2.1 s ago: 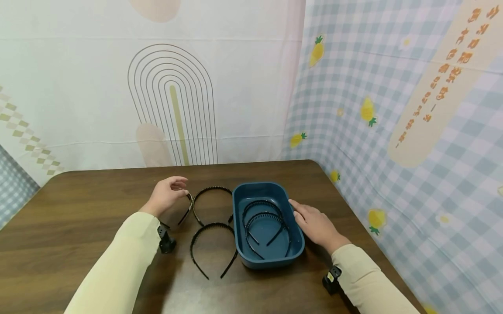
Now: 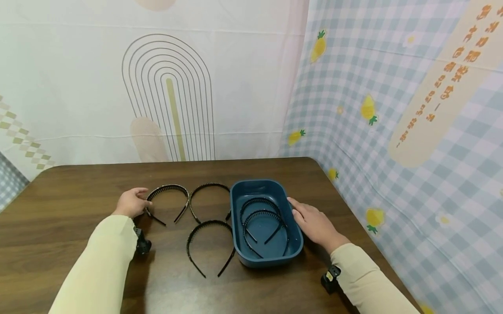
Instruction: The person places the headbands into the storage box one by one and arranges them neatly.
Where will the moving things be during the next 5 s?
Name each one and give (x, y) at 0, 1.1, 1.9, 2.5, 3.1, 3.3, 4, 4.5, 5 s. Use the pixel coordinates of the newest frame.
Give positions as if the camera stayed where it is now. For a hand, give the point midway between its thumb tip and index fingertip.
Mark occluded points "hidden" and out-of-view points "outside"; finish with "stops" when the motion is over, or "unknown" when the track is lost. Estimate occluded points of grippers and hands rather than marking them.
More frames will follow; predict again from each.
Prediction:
black toothed headband with gold decoration: (167, 187) (167, 187) (167, 175) (177, 165) (193, 160) (201, 158) (226, 154) (237, 158) (251, 163)
left hand: (151, 197) (149, 202) (148, 194) (158, 184) (174, 178) (182, 176) (206, 173) (217, 176) (230, 181)

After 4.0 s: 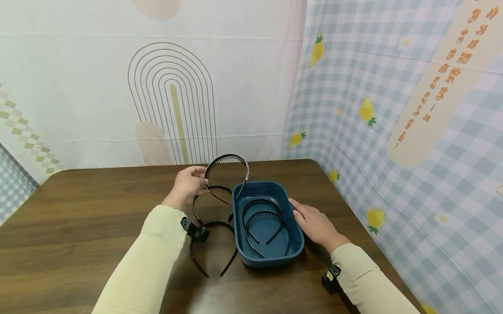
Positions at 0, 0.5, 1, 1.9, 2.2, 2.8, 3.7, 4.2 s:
black toothed headband with gold decoration: (228, 156) (239, 160) (252, 164) (259, 176) (261, 179) (263, 184) (263, 189) (263, 190)
left hand: (208, 175) (219, 177) (232, 182) (241, 191) (243, 194) (247, 197) stops

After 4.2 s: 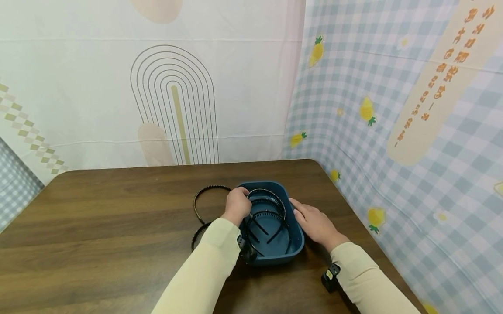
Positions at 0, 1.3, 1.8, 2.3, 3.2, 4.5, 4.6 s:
black wavy headband: (202, 227) (202, 227) (202, 227) (202, 227) (202, 227) (218, 218) (218, 218)
left hand: (250, 198) (247, 187) (234, 192) (227, 198) (227, 212) (221, 218) (221, 218)

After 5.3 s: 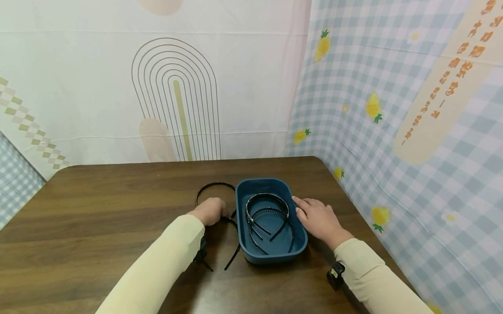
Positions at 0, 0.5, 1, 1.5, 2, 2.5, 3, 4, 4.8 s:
black wavy headband: (221, 218) (221, 217) (218, 218) (213, 218) (208, 211) (212, 206) (221, 197) (248, 187) (261, 186)
left hand: (223, 215) (220, 215) (218, 216) (211, 217) (206, 211) (208, 207) (218, 199) (247, 188) (260, 186)

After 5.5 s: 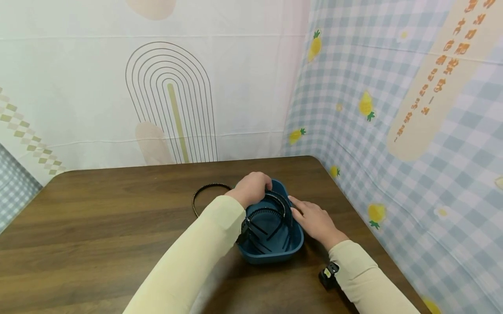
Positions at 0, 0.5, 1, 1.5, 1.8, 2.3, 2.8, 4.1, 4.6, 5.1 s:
black wavy headband: (266, 191) (268, 197) (266, 200) (264, 204) stops
left hand: (268, 190) (270, 195) (268, 198) (264, 202) (264, 202) (267, 200) (264, 192) (228, 178) (219, 179) (209, 184)

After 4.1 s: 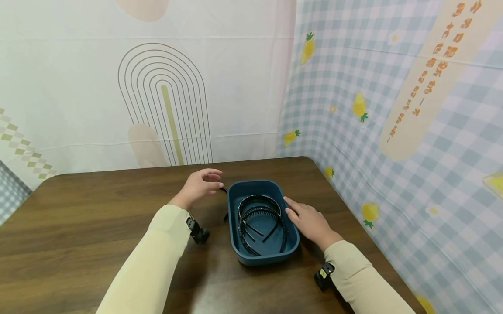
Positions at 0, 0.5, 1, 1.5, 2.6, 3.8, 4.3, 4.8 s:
thin dark toothed headband: (222, 189) (222, 189) (222, 189) (222, 189) (222, 189) (211, 180) stops
left hand: (224, 179) (214, 181) (205, 185) (198, 189) (192, 193) (194, 198) stops

